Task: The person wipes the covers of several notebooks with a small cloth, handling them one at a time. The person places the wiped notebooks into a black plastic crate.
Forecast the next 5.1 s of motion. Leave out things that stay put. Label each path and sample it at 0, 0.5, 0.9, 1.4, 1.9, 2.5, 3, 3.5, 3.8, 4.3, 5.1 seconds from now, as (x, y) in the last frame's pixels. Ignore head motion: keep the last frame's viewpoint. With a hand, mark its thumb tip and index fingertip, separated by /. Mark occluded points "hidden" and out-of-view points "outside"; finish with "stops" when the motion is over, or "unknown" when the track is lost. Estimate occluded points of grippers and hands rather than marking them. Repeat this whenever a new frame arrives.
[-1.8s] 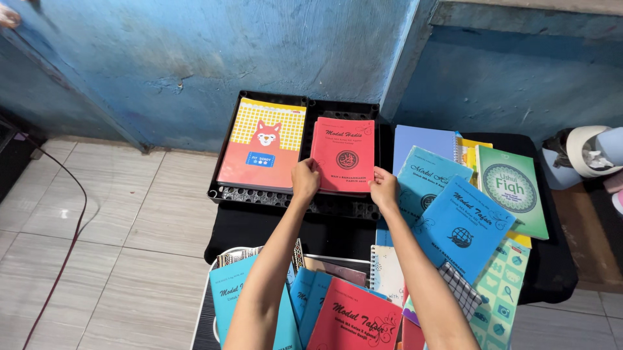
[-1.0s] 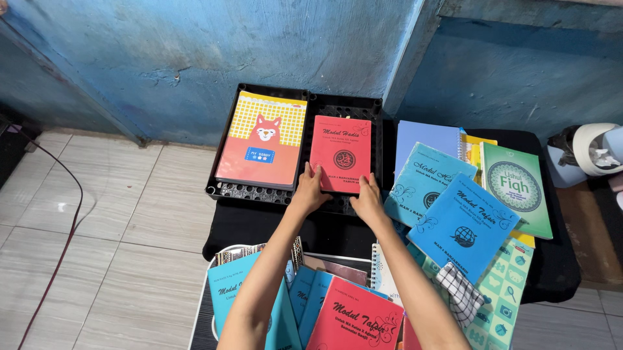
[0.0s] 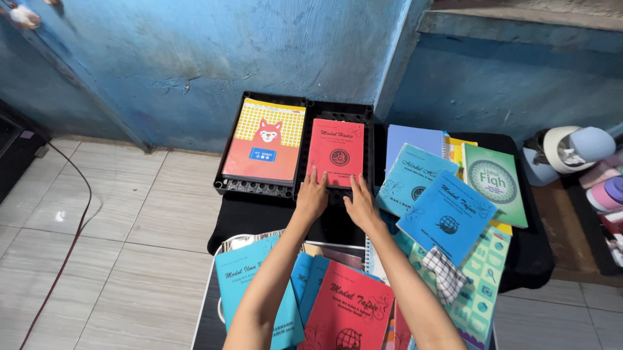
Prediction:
red Modul Tafsir notebook: (349, 313) (349, 313) (349, 313) (346, 308) (346, 308) (350, 267) (360, 256) stops
small white checkered cloth: (444, 273) (444, 273) (444, 273) (444, 273) (444, 273) (444, 273) (444, 273) (444, 273) (440, 265) (339, 295) (357, 296)
left hand: (325, 195)/(323, 172) (332, 247)/(328, 219) (331, 294)/(324, 267) (337, 307)/(329, 282) (334, 307)/(336, 283) (318, 273)/(322, 259) (328, 272)/(331, 248) stops
right hand: (345, 198)/(354, 175) (353, 247)/(360, 222) (358, 293)/(366, 268) (359, 332)/(369, 307) (362, 331)/(372, 306) (385, 297)/(389, 277) (395, 284)/(403, 268) (425, 290)/(441, 271) (446, 282)/(449, 264) (345, 314)/(335, 299) (369, 314)/(355, 293)

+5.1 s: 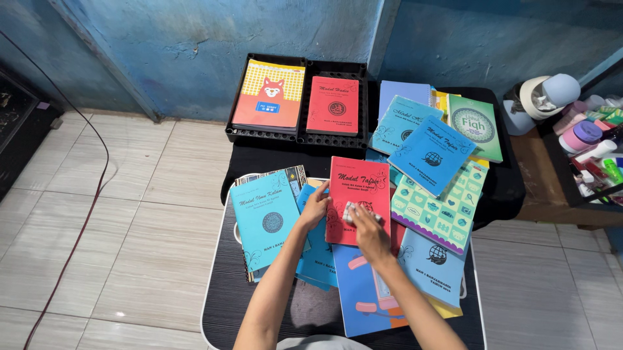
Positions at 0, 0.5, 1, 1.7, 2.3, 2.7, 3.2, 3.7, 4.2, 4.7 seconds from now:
small white checkered cloth: (353, 212) (369, 201) (368, 203) (373, 190) (375, 178) (365, 176) (353, 170) (355, 164) (354, 176) (346, 195)
right hand: (364, 223)/(351, 206) (381, 214)/(372, 197) (380, 213)/(369, 197) (382, 199)/(374, 186) (385, 186)/(377, 172) (376, 185)/(368, 172) (364, 179)/(355, 165) (365, 173)/(358, 159) (363, 185)/(355, 171) (356, 206)/(346, 189)

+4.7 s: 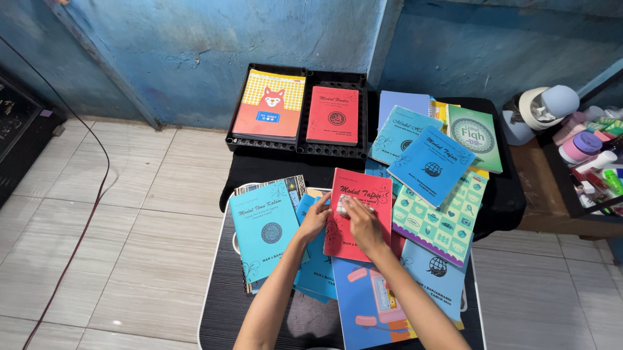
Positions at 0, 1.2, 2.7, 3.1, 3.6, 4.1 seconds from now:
red Modul Tafsir notebook: (359, 215) (360, 213) (360, 212) (357, 209) (353, 209) (348, 195)
small white checkered cloth: (345, 205) (376, 213) (420, 200) stops
left hand: (331, 211)/(333, 192) (331, 207)/(333, 190) (329, 207)/(332, 189) (326, 207)/(328, 188) (322, 198)/(325, 186) (316, 183)/(320, 178)
right hand: (355, 215)/(345, 198) (391, 223)/(380, 208) (388, 203)/(395, 189) (378, 213)/(392, 195) (382, 218)/(385, 199) (366, 217)/(373, 196)

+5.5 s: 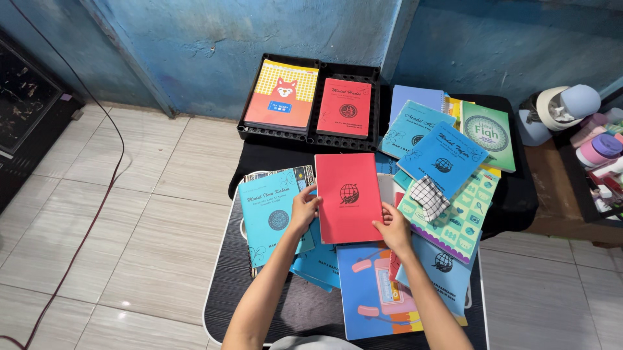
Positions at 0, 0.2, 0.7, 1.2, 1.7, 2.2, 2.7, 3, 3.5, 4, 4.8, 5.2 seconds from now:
red Modul Tafsir notebook: (349, 197) (353, 202) (363, 204) (363, 205) (361, 205) stops
small white checkered cloth: (428, 197) (428, 197) (424, 195) (416, 193) (334, 228) (348, 233) (349, 234) (367, 212) (368, 217) (359, 209) (373, 185) (367, 190)
left hand: (319, 197)/(319, 184) (324, 199)/(324, 187) (335, 199)/(337, 188) (335, 198)/(337, 188) (333, 199)/(334, 187) stops
right hand: (374, 222)/(381, 203) (385, 217)/(390, 200) (423, 203)/(433, 184) (422, 203)/(417, 188) (344, 235)/(334, 226) (361, 240)/(346, 226) (363, 244)/(348, 229) (379, 221)/(367, 206) (380, 225)/(369, 209) (370, 216)/(360, 201) (381, 192)/(374, 177) (377, 195)/(369, 182)

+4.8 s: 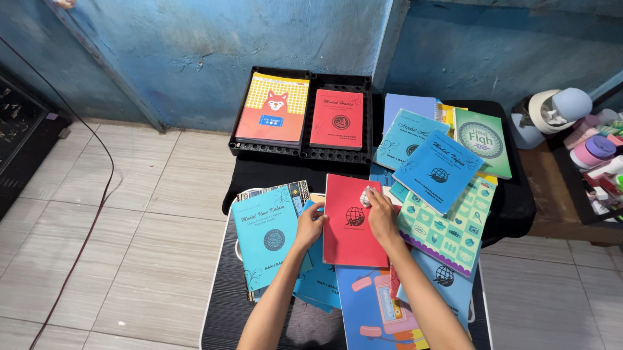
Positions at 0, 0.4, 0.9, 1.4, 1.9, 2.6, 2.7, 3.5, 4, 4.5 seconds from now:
small white checkered cloth: (368, 196) (362, 202) (353, 190) (358, 181) (354, 186) (353, 190) (346, 192) (336, 219) (336, 225) (354, 250)
right hand: (377, 204)/(369, 189) (372, 207)/(364, 194) (364, 197)/(356, 184) (366, 186)/(358, 174) (362, 193)/(355, 180) (362, 197)/(352, 184) (357, 199)/(346, 185) (348, 227)/(338, 212) (347, 238)/(337, 222) (368, 262)/(355, 242)

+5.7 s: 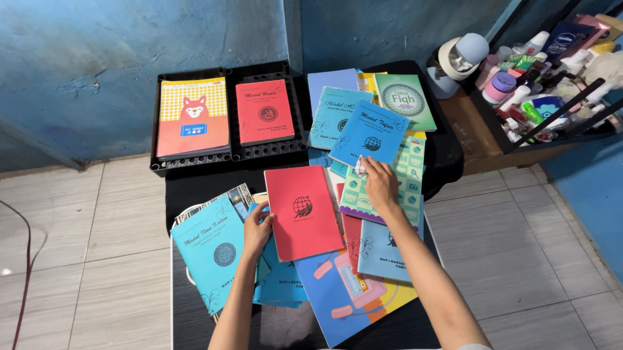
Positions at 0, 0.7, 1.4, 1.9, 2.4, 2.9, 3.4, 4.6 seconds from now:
red Modul Tafsir notebook: (304, 213) (302, 212) (297, 203) (291, 203) (288, 211) (268, 197) (285, 196) (301, 212)
small white checkered cloth: (362, 166) (361, 168) (371, 180) stops
left hand: (273, 215)/(270, 201) (272, 215)/(269, 201) (264, 214)/(261, 199) (257, 216)/(255, 200) (250, 197)/(248, 182) (236, 200)/(231, 188) (246, 205)/(238, 192) (272, 234)/(271, 223)
right hand: (370, 171)/(364, 158) (353, 185)/(357, 164) (326, 205)/(327, 183) (326, 215)/(325, 194) (323, 216)/(323, 196) (311, 228)/(294, 208) (323, 211)/(313, 196) (335, 234)/(334, 215)

